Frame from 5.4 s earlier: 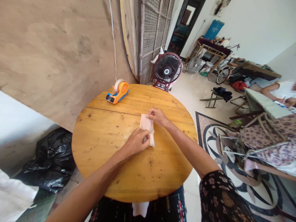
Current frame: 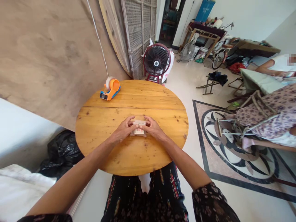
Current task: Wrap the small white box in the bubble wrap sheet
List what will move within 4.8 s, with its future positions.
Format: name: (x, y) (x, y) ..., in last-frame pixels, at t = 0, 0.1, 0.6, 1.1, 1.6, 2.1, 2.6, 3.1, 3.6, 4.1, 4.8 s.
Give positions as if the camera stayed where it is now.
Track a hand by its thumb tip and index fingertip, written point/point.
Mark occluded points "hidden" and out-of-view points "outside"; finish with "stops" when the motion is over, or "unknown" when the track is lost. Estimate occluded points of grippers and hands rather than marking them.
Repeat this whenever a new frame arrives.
right hand: (139, 127)/(143, 116) (140, 127)/(144, 116) (142, 124)/(145, 114) (142, 126)/(145, 115) (142, 126)/(146, 113) (145, 123)/(143, 112) (144, 117)/(140, 113) (142, 119)/(138, 116) (141, 122)/(137, 120) (142, 123)/(138, 122) (148, 136)/(140, 126)

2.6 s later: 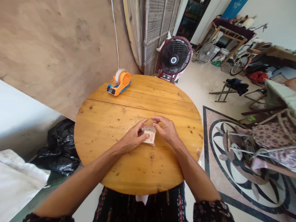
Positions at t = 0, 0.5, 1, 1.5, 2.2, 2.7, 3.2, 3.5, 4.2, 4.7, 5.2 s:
left hand: (149, 135)/(148, 119) (150, 132)/(149, 119) (149, 131)/(148, 120) (147, 137)/(148, 121) (147, 137)/(150, 124) (148, 137)/(151, 127) (148, 138)/(151, 129) (148, 137)/(151, 127) (147, 137)/(151, 129) (148, 140)/(153, 129) (147, 145)/(148, 121)
right hand: (155, 124)/(151, 119) (152, 128)/(149, 123) (152, 131)/(147, 127) (153, 132)/(147, 129) (157, 151)/(151, 138) (154, 144)/(145, 132) (150, 142)/(154, 121) (150, 140)/(152, 125) (149, 143)/(154, 124) stops

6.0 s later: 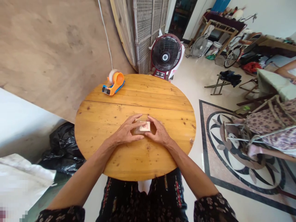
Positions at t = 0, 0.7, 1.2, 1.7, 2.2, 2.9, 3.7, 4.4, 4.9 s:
bubble wrap sheet: (144, 128) (144, 128) (144, 130) (144, 130) (144, 130) (144, 130) (144, 130) (144, 134) (144, 136)
small white box with red print: (145, 126) (145, 126) (144, 126) (144, 126) (144, 126) (144, 126) (144, 126) (145, 132) (145, 134)
left hand: (142, 136)/(146, 122) (140, 131)/(139, 113) (120, 117)/(125, 111) (118, 116)/(122, 110) (118, 115)/(120, 110) (122, 116)/(122, 112) (127, 117)/(129, 112) (139, 128)/(142, 124) (142, 139)/(146, 131)
right hand: (145, 133)/(148, 116) (148, 135)/(149, 115) (172, 133)/(167, 122) (155, 193)/(153, 201) (154, 205)/(153, 205) (158, 210)/(155, 210) (166, 197)/(160, 195) (143, 140)/(147, 121) (144, 141)/(147, 124)

